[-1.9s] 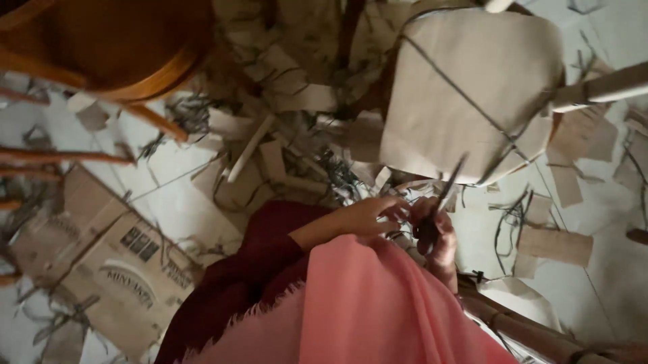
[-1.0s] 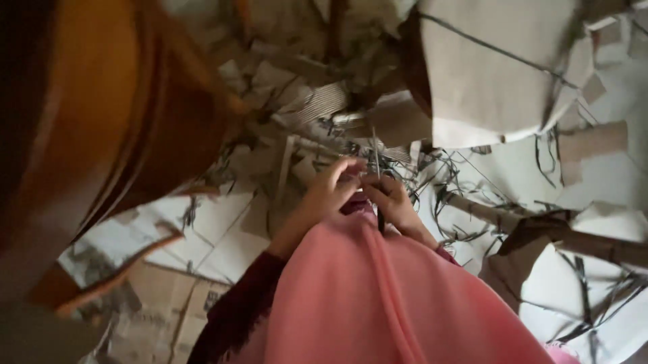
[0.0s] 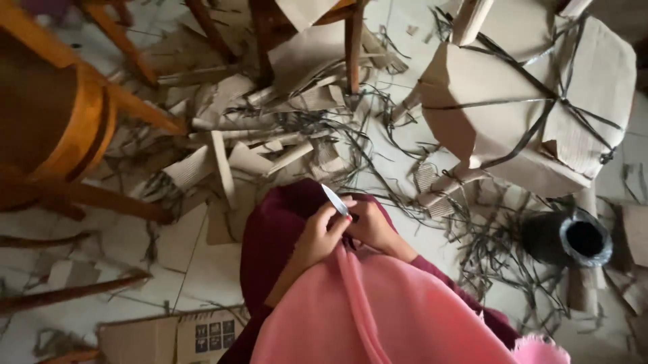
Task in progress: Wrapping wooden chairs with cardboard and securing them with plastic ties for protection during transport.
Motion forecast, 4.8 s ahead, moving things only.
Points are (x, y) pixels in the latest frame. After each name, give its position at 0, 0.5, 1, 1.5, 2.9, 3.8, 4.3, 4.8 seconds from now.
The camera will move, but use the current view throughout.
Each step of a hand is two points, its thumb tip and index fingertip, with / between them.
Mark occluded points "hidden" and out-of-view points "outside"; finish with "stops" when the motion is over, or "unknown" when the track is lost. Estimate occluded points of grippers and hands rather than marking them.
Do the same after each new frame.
scissors with black and red handles: (344, 211) (345, 213) (339, 209) (334, 164) (297, 77) (379, 177) (450, 209) (500, 238)
long folded corrugated cardboard sheet: (307, 56) (307, 56) (307, 56) (307, 56) (242, 54) (316, 147) (409, 200) (419, 192)
left hand: (351, 217)/(353, 203) (355, 218)/(352, 205) (329, 205)/(328, 195) (300, 170)/(302, 158) (252, 90)/(252, 89) (322, 171)/(321, 169) (371, 196)/(364, 190) (334, 165)/(330, 161)
right hand: (336, 224)/(336, 215) (339, 223)/(347, 218) (343, 219)/(339, 212) (327, 166)/(329, 166) (278, 70)/(271, 71) (364, 172)/(349, 159) (442, 204)/(436, 198) (503, 223)/(493, 223)

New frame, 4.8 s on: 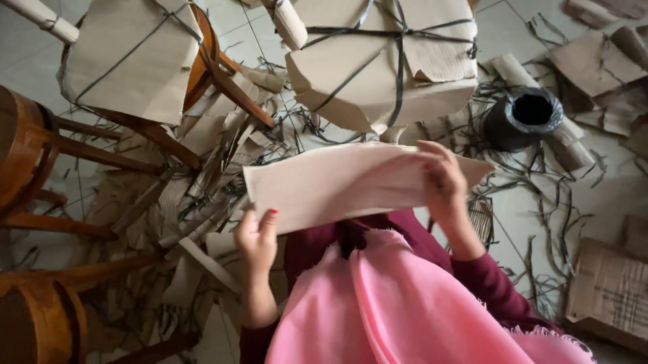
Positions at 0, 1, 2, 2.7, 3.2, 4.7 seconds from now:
scissors with black and red handles: (437, 180) hidden (397, 59) stops
long folded corrugated cardboard sheet: (354, 185) (366, 27) (348, 32) stops
black plastic tie strip: hidden hidden hidden hidden (468, 171) (386, 135)
left hand: (272, 213)/(268, 211) (312, 88)/(315, 87) (377, 151)/(368, 148) (419, 185)/(417, 176) (425, 177)/(426, 171) (341, 164)/(347, 172)
right hand: (430, 167)/(421, 174) (433, 109)/(424, 96) (417, 70)/(409, 63) (428, 197)/(427, 194) (448, 177)/(451, 175) (422, 91)/(417, 80)

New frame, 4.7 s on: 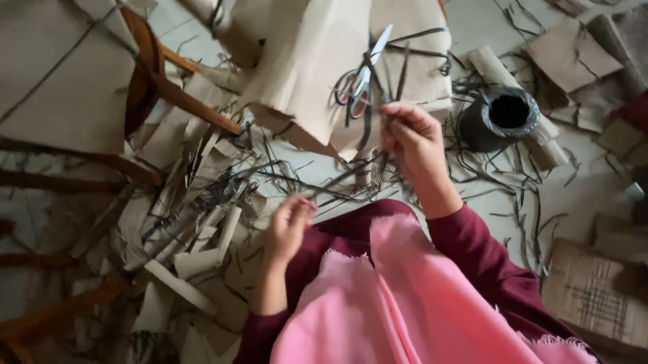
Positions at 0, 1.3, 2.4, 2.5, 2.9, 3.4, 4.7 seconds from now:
long folded corrugated cardboard sheet: (309, 61) (306, 12) (323, 13) outside (345, 32) (350, 27) (351, 27)
black plastic tie strip: (354, 170) (336, 14) (362, 14) (368, 13) (330, 80) (342, 64) (336, 57)
left hand: (307, 202)/(314, 209) (227, 100)/(256, 50) (259, 87)/(254, 61) (258, 76)/(267, 56) (309, 68)/(321, 30) (306, 53)/(313, 35) (309, 40)/(319, 14)
right hand: (391, 121)/(386, 110) (338, 42)/(340, 7) (371, 49)/(382, 10) (374, 44)/(392, 8) (392, 55)/(388, 35) (386, 54)/(384, 30) (382, 52)/(375, 34)

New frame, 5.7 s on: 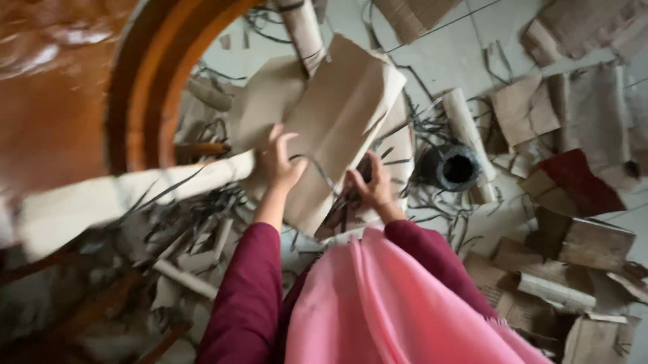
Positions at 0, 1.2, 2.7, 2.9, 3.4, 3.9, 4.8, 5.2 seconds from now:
long folded corrugated cardboard sheet: (337, 129) (356, 151) outside hidden hidden outside outside outside
black plastic tie strip: (324, 176) (335, 153) outside outside outside (45, 129) (151, 120) outside
left hand: (302, 157)/(294, 134) (296, 255)/(279, 245) (231, 238)/(59, 173) (92, 199)/outside unknown
right hand: (350, 170)/(367, 150) (364, 188)/(348, 200) (319, 9)/(321, 39) outside outside (203, 72)/outside (202, 67)/(222, 75) (150, 27)/(127, 40)

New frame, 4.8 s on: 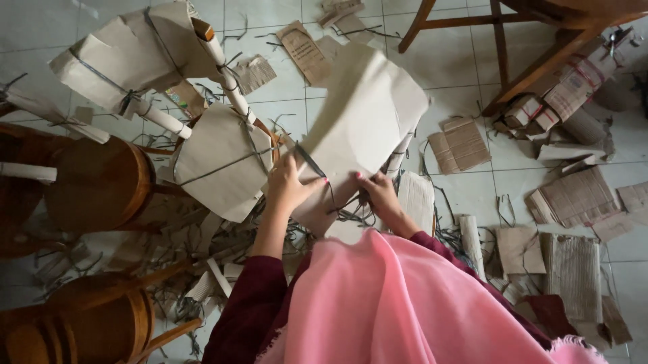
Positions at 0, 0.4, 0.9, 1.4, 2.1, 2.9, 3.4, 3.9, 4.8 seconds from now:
long folded corrugated cardboard sheet: (356, 129) (401, 116) (347, 149) (321, 167) (344, 166) (351, 147) stops
black plastic tie strip: (326, 184) (313, 166) (322, 242) (392, 197) (409, 172) (359, 156) (364, 164) (366, 164) (319, 167)
left hand: (323, 183)/(291, 152) (303, 186)/(268, 185) (290, 144)/(280, 141) (313, 113)/(321, 104) (342, 158)/(321, 102) (335, 160)/(329, 134) (374, 169)/(382, 172) (381, 171)/(388, 167) (304, 161)/(310, 160)
right hand: (359, 174)/(361, 177) (373, 171)/(364, 171) (335, 232)/(343, 244) (409, 163)/(410, 149) (406, 126)/(409, 139) (351, 159)/(350, 157) (362, 207)/(360, 205) (373, 199)/(373, 175) (331, 173)/(327, 175)

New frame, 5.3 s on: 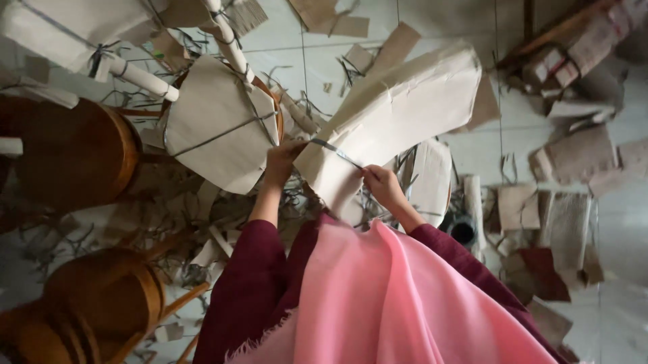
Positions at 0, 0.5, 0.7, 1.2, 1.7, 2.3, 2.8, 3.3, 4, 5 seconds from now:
black plastic tie strip: (334, 151) (339, 153) (333, 159) (332, 166) (320, 166) (335, 159) (335, 157) (333, 150) (336, 131) (350, 135)
left hand: (301, 148)/(310, 143) (292, 154)/(298, 151) (283, 155)/(285, 151) (275, 151)/(276, 147) (270, 135)/(270, 130) (314, 138)/(313, 136) (303, 150)/(303, 147) (292, 146)/(293, 147) (291, 135)/(290, 138) (290, 132)/(290, 135)
right hand: (364, 171)/(360, 177) (380, 193)/(375, 196) (390, 196)/(382, 199) (386, 211)/(379, 211) (383, 212)/(377, 214) (376, 184)/(375, 189) (369, 184)/(369, 189) (363, 183)/(363, 187) (369, 176)/(365, 175) (373, 170)/(372, 166)

